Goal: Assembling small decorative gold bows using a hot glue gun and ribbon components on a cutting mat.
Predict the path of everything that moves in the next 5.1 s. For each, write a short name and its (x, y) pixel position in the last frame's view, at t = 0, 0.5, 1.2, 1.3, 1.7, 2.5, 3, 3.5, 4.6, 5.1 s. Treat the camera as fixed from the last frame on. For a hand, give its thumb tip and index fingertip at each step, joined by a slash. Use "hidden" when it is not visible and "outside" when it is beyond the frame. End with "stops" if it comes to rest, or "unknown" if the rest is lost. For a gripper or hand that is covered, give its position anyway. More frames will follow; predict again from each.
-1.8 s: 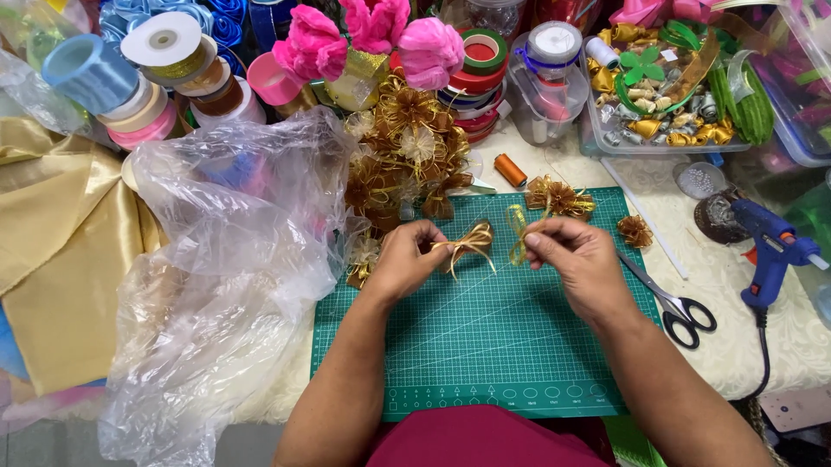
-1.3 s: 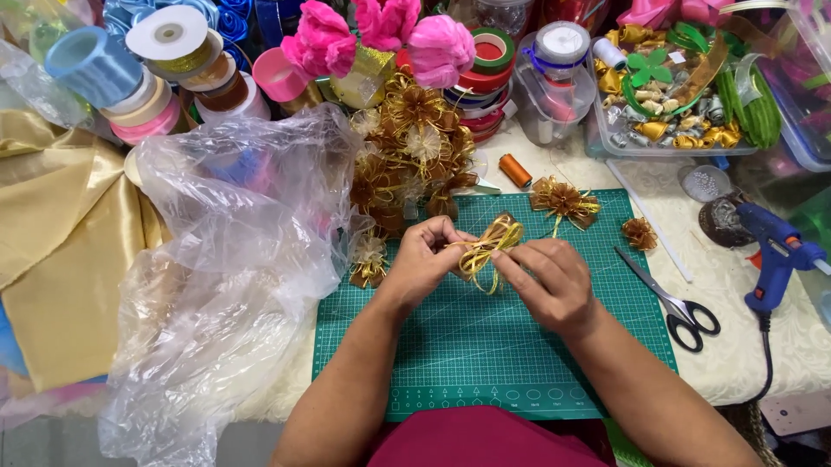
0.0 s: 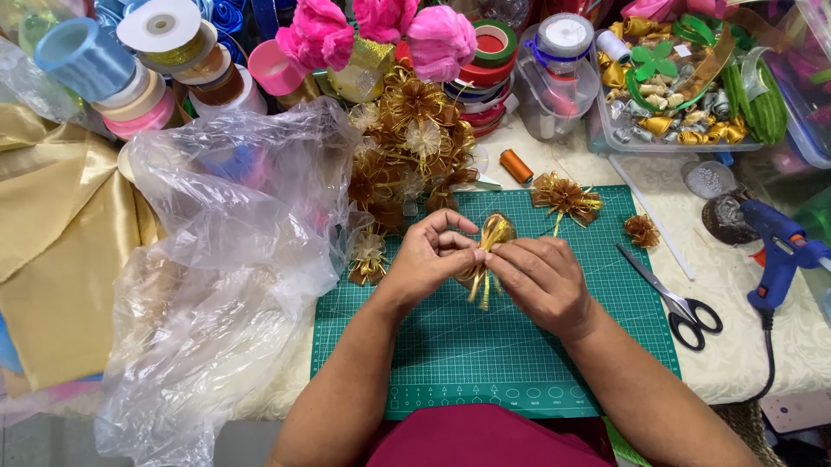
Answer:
gold and brown ribbon bow: (486, 250) (490, 245) (487, 244) (486, 244) (488, 256) (496, 241) stops
blue hot glue gun: (780, 244) (780, 244) (780, 244) (780, 244) (780, 244) (780, 244) (780, 244) (780, 244) (780, 244) (784, 268)
left hand: (481, 259)/(480, 231) (479, 256)/(481, 228) (483, 260)/(478, 221) (481, 261)/(479, 222) (484, 274)/(485, 227) (491, 253)/(461, 195) (491, 251)/(454, 191) (490, 248)/(455, 193) (489, 246)/(446, 183) (491, 251)/(453, 187)
right hand: (492, 265)/(481, 257) (500, 255)/(494, 249) (501, 257)/(492, 251) (514, 255)/(510, 240) (496, 261)/(506, 207) (499, 247)/(515, 207) (498, 245)/(520, 211) (500, 245)/(521, 210) (758, 275)/(779, 265) (757, 275)/(763, 263)

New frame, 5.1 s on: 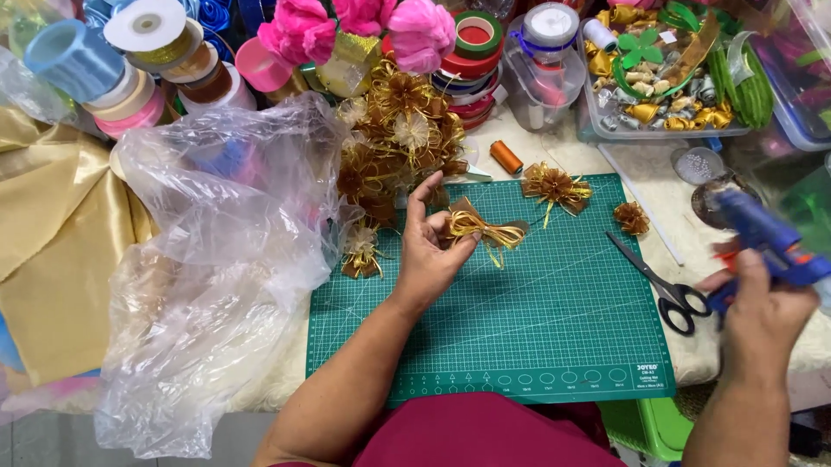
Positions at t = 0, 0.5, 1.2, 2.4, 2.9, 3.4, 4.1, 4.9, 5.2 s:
blue hot glue gun: (769, 246) (580, 273) (574, 270) (575, 269) (575, 267) (576, 267) (569, 274) stops
right hand: (743, 254)/(749, 243) (570, 296)/(586, 267) (564, 288)/(576, 317) (564, 288)/(575, 307) (563, 288)/(573, 309) (564, 285)/(565, 291) (556, 295)/(569, 268) (554, 294)/(570, 272) (557, 294)/(580, 268)

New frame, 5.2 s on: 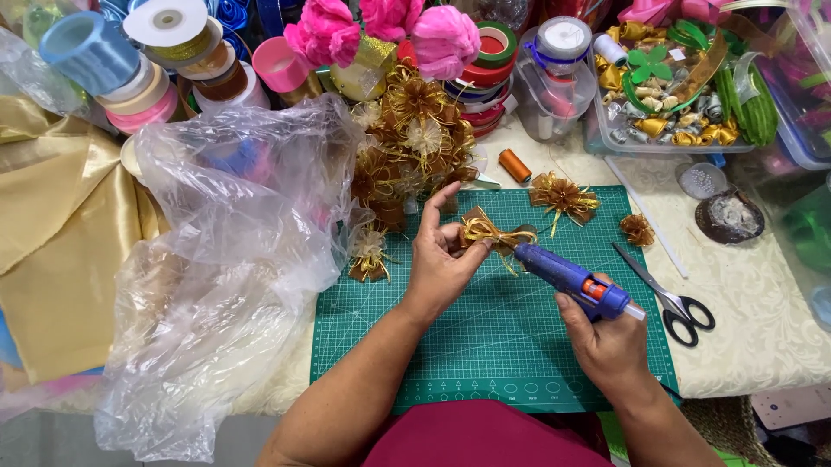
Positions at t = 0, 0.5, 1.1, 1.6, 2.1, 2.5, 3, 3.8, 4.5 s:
gold and brown ribbon bow: (496, 235) (495, 236) (495, 236) (495, 237) (496, 236) (495, 238) (481, 224) (480, 221) (469, 210)
small brown ribbon rosette: (638, 230) (638, 230) (638, 230) (638, 230) (638, 230) (638, 230) (638, 230) (638, 230) (593, 189)
blue hot glue gun: (575, 284) (575, 285) (574, 285) (572, 287) (571, 287) (571, 288) (781, 254) (786, 240) (786, 240)
left hand: (491, 240)/(460, 183) (490, 240)/(458, 184) (490, 239)/(460, 184) (489, 239)/(459, 185) (493, 240)/(460, 184) (490, 240)/(458, 186) (473, 227)/(437, 180) (472, 224)/(435, 181) (463, 215)/(416, 175)
right hand: (565, 304)/(587, 278) (562, 305)/(575, 289) (562, 305)/(584, 280) (559, 306)/(573, 304) (560, 307)/(573, 301) (560, 307)/(572, 302) (752, 257)/(737, 278) (739, 283)/(739, 280) (604, 198)/(599, 186)

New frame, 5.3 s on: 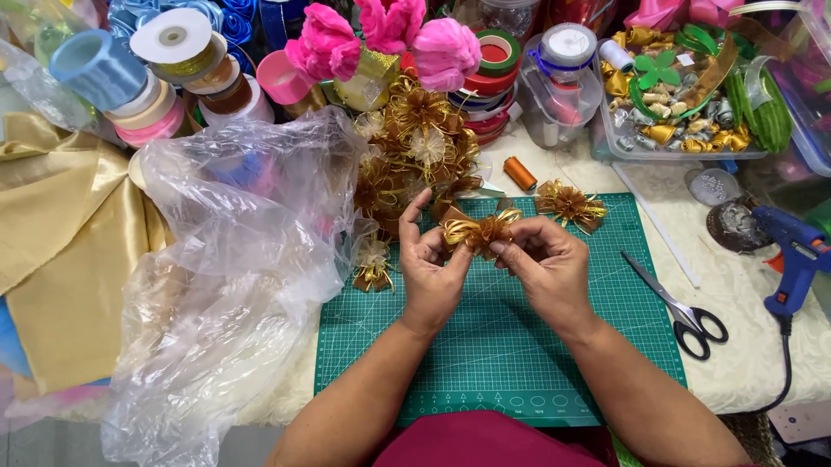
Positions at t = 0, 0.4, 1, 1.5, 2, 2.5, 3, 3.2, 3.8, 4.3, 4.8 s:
gold and brown ribbon bow: (478, 231) (480, 235) (479, 233) (486, 239) (507, 177) (458, 152) (497, 180) (516, 183) (524, 173) (522, 160) (519, 172)
small brown ribbon rosette: (490, 233) (497, 230) (492, 234) (490, 239) (526, 197) (476, 183) (506, 187) (519, 189) (563, 195) (558, 176) (553, 192)
left hand: (472, 241)/(426, 191) (480, 244)/(432, 189) (481, 246)/(427, 187) (497, 256)/(438, 186) (496, 201)/(418, 97) (451, 176)/(350, 58) (488, 224)/(387, 99) (514, 222)/(440, 108) (520, 189)/(479, 80) (520, 179)/(445, 52) (525, 190)/(478, 69)
right hand: (494, 245)/(502, 237) (499, 238)/(508, 234) (493, 251)/(529, 200) (496, 257)/(526, 209) (600, 206)/(616, 169) (695, 227)/(695, 140) (557, 209)/(569, 198) (583, 206)/(590, 199) (602, 178)/(596, 172) (581, 176)/(595, 161) (566, 186)/(565, 174)

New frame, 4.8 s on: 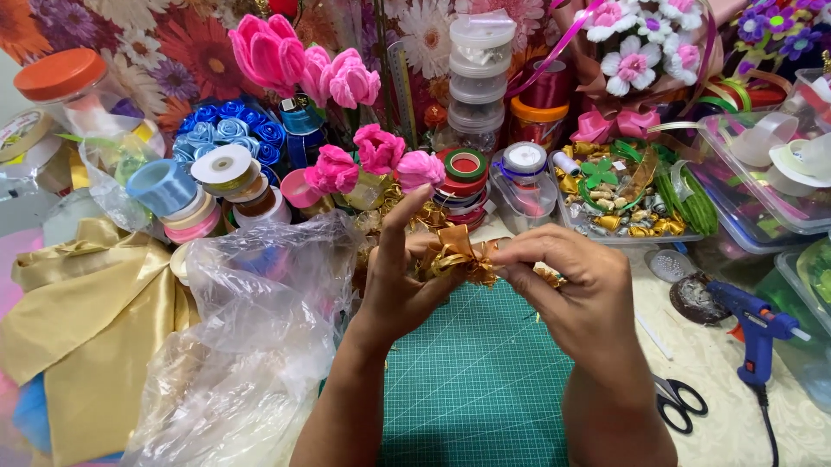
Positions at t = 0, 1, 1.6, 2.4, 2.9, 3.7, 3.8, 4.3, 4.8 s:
gold and brown ribbon bow: (461, 257) (460, 251) (456, 251) (457, 255) (463, 253) (466, 248) (463, 243) (489, 261) (455, 238)
small brown ribbon rosette: (480, 270) hidden (477, 264) (477, 266) (479, 263) (482, 257) (479, 252) (511, 277) (472, 255)
left hand: (470, 269)/(428, 191) (480, 265)/(435, 186) (462, 261)/(404, 180) (468, 267)/(403, 190) (486, 266)/(466, 194) (477, 266)/(413, 174) (469, 257)/(408, 175) (506, 284)/(466, 190) (463, 253)/(409, 177)
right hand: (495, 266)/(491, 258) (475, 262)/(487, 247) (507, 238)/(506, 242) (516, 236)/(516, 243) (474, 255)/(484, 242) (534, 244)/(518, 225) (528, 271)/(519, 209) (505, 226)/(508, 238) (504, 251)/(498, 240)

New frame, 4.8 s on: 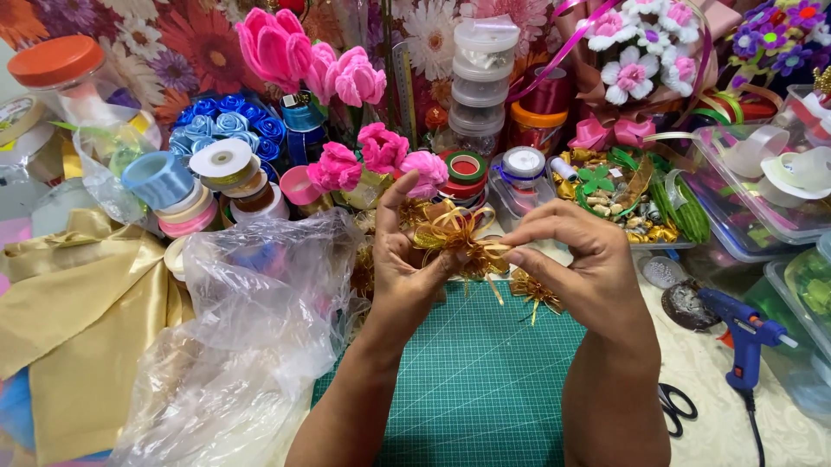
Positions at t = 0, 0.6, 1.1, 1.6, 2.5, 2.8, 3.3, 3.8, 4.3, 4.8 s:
gold and brown ribbon bow: (461, 239) (472, 249) (462, 229) (462, 222) (468, 226) (467, 223) (468, 224) (467, 226) (479, 260) (488, 278)
small brown ribbon rosette: (478, 256) (487, 263) (479, 238) (476, 232) (473, 226) (473, 223) (474, 224) (478, 233) (488, 264) (491, 277)
left hand: (469, 254)/(416, 176) (480, 263)/(432, 181) (480, 249)/(422, 186) (461, 233)/(402, 168) (469, 242)/(410, 180) (466, 237)/(408, 174) (469, 238)/(407, 173) (477, 246)/(423, 177) (471, 271)/(468, 211) (472, 288)/(470, 244)
right hand: (510, 252)/(504, 241) (521, 227)/(516, 241) (482, 260)/(486, 199) (467, 266)/(472, 198) (467, 237)/(471, 235) (472, 237)/(470, 235) (475, 240)/(471, 222) (479, 237)/(477, 226) (591, 329)/(597, 308) (725, 384)/(783, 372)

